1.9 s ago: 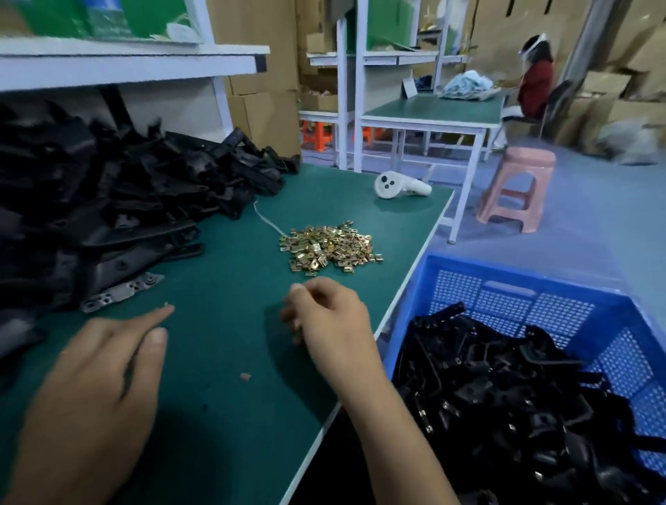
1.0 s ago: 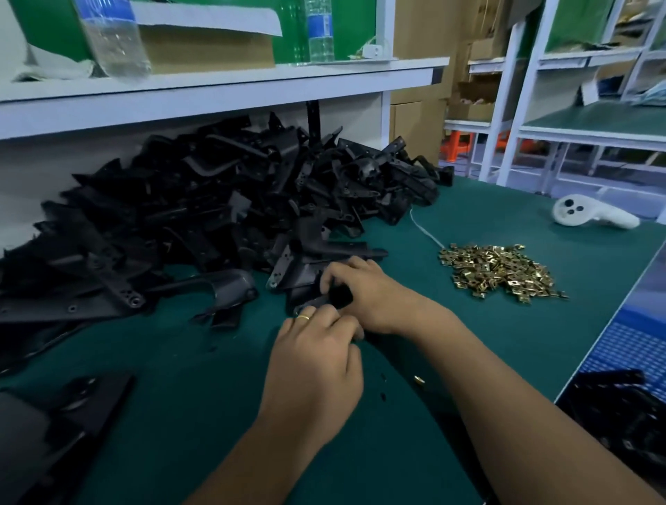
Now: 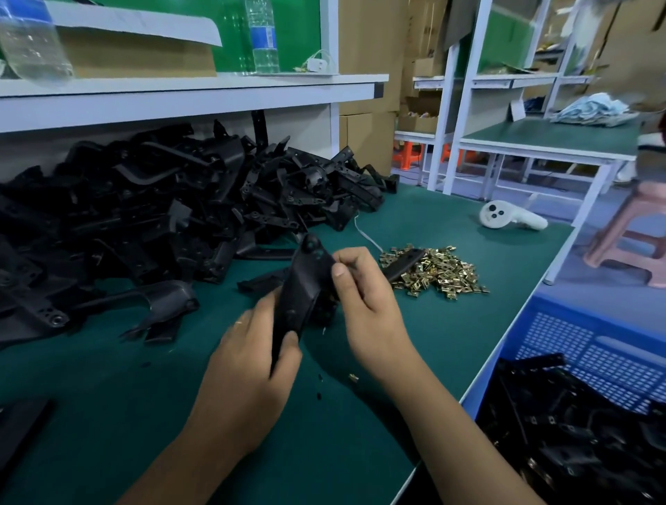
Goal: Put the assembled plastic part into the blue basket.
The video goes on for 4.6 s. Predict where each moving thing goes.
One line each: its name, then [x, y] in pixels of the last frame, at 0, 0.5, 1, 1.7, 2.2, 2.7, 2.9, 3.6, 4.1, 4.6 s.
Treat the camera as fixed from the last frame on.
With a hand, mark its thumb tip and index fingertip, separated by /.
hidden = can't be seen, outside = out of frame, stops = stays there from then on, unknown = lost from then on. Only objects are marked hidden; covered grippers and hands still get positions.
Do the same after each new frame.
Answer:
black plastic bracket: [300, 289] [242, 304] [265, 309] [300, 337] [314, 338] [339, 336] [340, 338] [346, 344] [327, 331] [327, 331]
curved black plastic bracket: [393, 269] [351, 275] [299, 265] [322, 265] stops
brass clip fastener: hidden hidden hidden hidden [394, 321] [365, 321] [359, 324] [354, 329] [333, 314] [333, 315]
left hand: [295, 333]/[298, 292] [279, 328]/[275, 303] [297, 334]/[285, 324] [328, 366]/[309, 337] [341, 371]/[318, 316] [349, 392]/[338, 321] [349, 392]/[338, 320] [358, 398]/[345, 323] [351, 381]/[322, 322] [350, 381]/[321, 322]
right hand: [336, 265]/[327, 270] [337, 293]/[352, 260] [344, 293]/[313, 271] [415, 295]/[414, 288] [403, 313]/[397, 329] [374, 326]/[361, 318] [367, 330]/[359, 327] [373, 315]/[372, 330] [439, 312]/[451, 292] [402, 332]/[407, 323]

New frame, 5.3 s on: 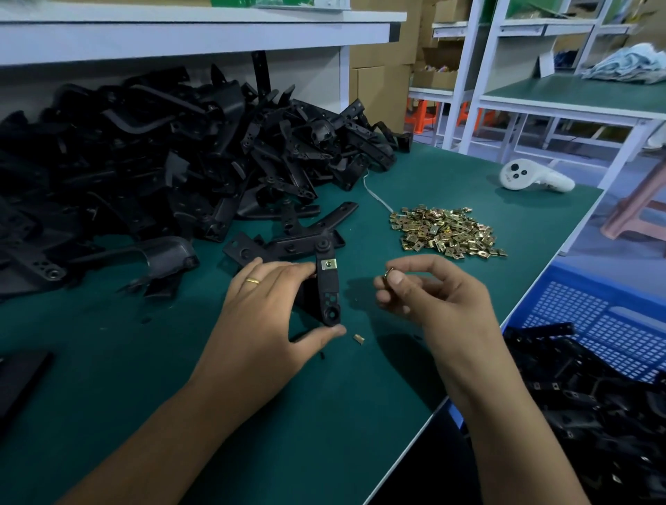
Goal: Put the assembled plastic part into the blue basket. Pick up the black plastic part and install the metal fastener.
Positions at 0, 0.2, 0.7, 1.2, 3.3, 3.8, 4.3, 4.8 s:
black plastic bracket: [295, 244] [295, 244] [295, 244] [295, 244] [295, 244] [295, 244] [295, 244] [282, 254]
brass clip fastener: [388, 275] [357, 284] [354, 286] [347, 292] hidden hidden hidden hidden
left hand: [347, 328]/[318, 270] [342, 324]/[312, 266] stops
right hand: [393, 277]/[390, 272] [366, 287]/[366, 285] [362, 287]/[355, 289] [357, 288]/[350, 295] unknown

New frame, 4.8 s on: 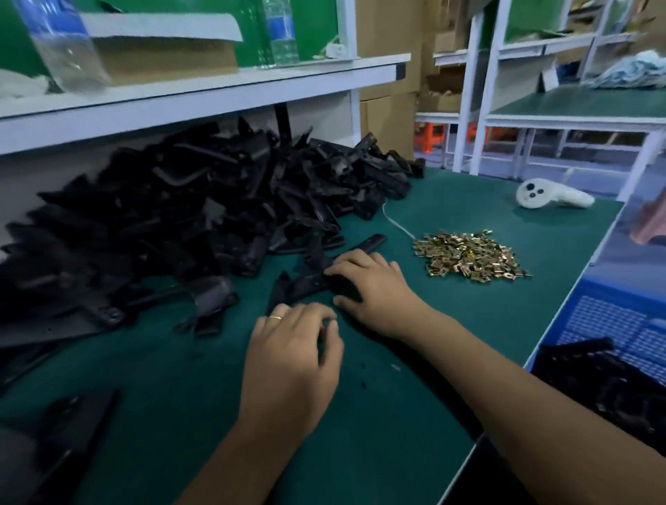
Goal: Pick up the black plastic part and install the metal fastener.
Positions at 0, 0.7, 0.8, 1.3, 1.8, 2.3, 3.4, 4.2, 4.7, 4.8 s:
black plastic bracket: [310, 284] [312, 306] [322, 320] [357, 347] [356, 328] [366, 328] [361, 324] stops
brass clip fastener: hidden hidden hidden hidden [392, 306] [392, 309] [388, 311] [369, 305] stops
left hand: [332, 323]/[334, 321] [313, 324]/[333, 298] [319, 341]/[336, 303] [400, 377]/[358, 314] [395, 375]/[357, 303] [392, 379]/[365, 301] [393, 377]/[361, 299] [400, 353]/[353, 295] [388, 347]/[367, 303] [389, 346]/[365, 301]
right hand: [334, 299]/[325, 270] [378, 299]/[367, 282] [435, 274]/[426, 264] [432, 268]/[439, 269] [396, 312]/[397, 309] [395, 306]/[396, 325] [397, 305]/[395, 323] [449, 291]/[454, 262] [436, 301]/[440, 299] [435, 303]/[436, 304]

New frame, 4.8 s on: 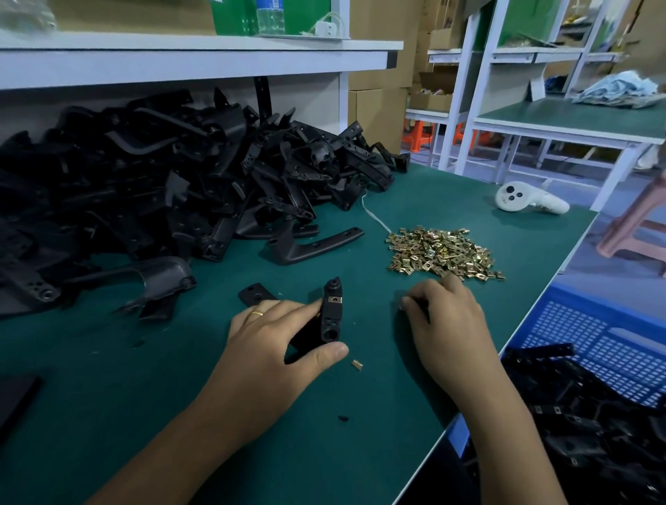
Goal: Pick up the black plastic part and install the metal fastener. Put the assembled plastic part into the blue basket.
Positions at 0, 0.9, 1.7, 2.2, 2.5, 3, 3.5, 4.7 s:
black plastic bracket: [326, 314] [324, 300] [328, 301] [343, 320] [343, 315] outside hidden hidden
curved black plastic bracket: [312, 246] [312, 246] [312, 246] [312, 246] [312, 246] [312, 246] [312, 246] [266, 280]
brass clip fastener: [335, 300] [331, 283] [335, 285] [352, 306] [351, 299] outside hidden hidden
brass clip fastener: [403, 305] [345, 317] [342, 323] [342, 341] [341, 334] hidden hidden hidden
left hand: [349, 343]/[329, 293] [345, 350]/[319, 279] [342, 353]/[323, 277] [347, 376]/[334, 299] [350, 370]/[334, 293] [328, 337]/[332, 283] [317, 323]/[321, 284] [271, 294]/[256, 284]
right hand: [405, 299]/[406, 301] [352, 324]/[357, 313] [351, 327]/[351, 324] [352, 345]/[359, 329] [348, 336]/[352, 323] outside outside [273, 310]/[284, 286]

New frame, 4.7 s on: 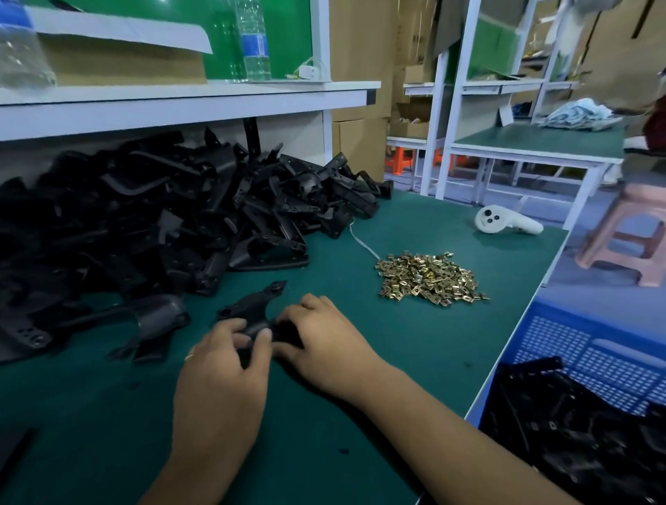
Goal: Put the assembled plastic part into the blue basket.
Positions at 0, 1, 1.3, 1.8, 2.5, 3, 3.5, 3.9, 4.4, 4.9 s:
curved black plastic bracket: [260, 312] [301, 327] [312, 340] [331, 355] [325, 348] [330, 350] [332, 354] [333, 356] [342, 361] [530, 300]
brass clip fastener: hidden hidden [400, 300] [365, 328] [366, 321] [366, 322] [355, 335] [354, 344] hidden hidden
brass clip fastener: hidden hidden hidden [363, 336] [357, 353] stops
left hand: [267, 328]/[251, 319] [296, 359]/[290, 295] [299, 365]/[301, 305] [301, 371]/[322, 316] [302, 364]/[318, 310] [304, 366]/[325, 312] [306, 367]/[330, 313] [299, 368]/[330, 320] [311, 367]/[334, 315] [284, 339]/[270, 284]
right hand: [268, 344]/[279, 318] [423, 297]/[419, 294] [406, 309]/[404, 300] [373, 334]/[371, 326] [372, 330]/[373, 325] [371, 328]/[371, 313] [365, 337]/[363, 336] [363, 346]/[375, 339] [355, 338]/[362, 334] [453, 308]/[424, 296]

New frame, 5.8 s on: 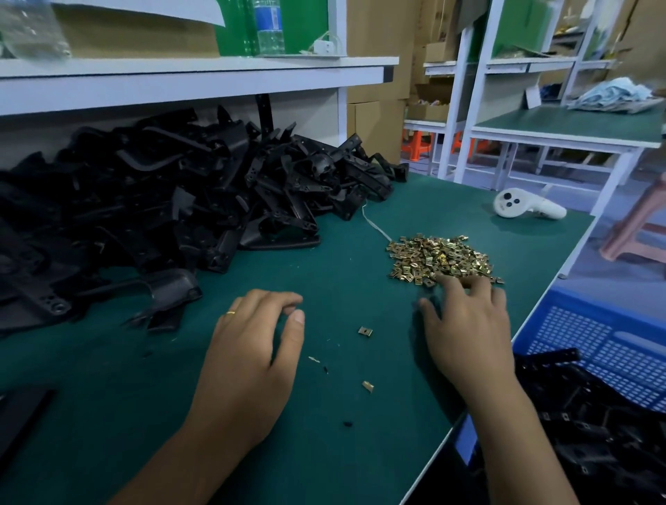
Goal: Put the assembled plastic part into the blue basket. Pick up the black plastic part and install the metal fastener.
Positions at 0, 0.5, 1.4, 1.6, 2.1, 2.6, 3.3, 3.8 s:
black plastic bracket: [166, 288] [166, 288] [292, 300] [303, 310] [293, 288] [285, 301] [312, 330] [326, 332]
brass clip fastener: hidden hidden hidden [414, 320] [408, 311] [407, 314] [345, 322] [346, 317]
left hand: [297, 311]/[305, 300] [280, 313]/[279, 294] [267, 311]/[274, 272] [269, 329]/[282, 282] [265, 307]/[254, 308] [234, 340]/[261, 303] [338, 372]/[325, 319] [340, 379]/[323, 314]
right hand: [424, 297]/[444, 278] [419, 299]/[426, 291] [429, 312]/[425, 300] [422, 318]/[418, 303] [414, 309]/[421, 297] [413, 312]/[414, 297] [357, 324]/[361, 312] [355, 320]/[360, 311]

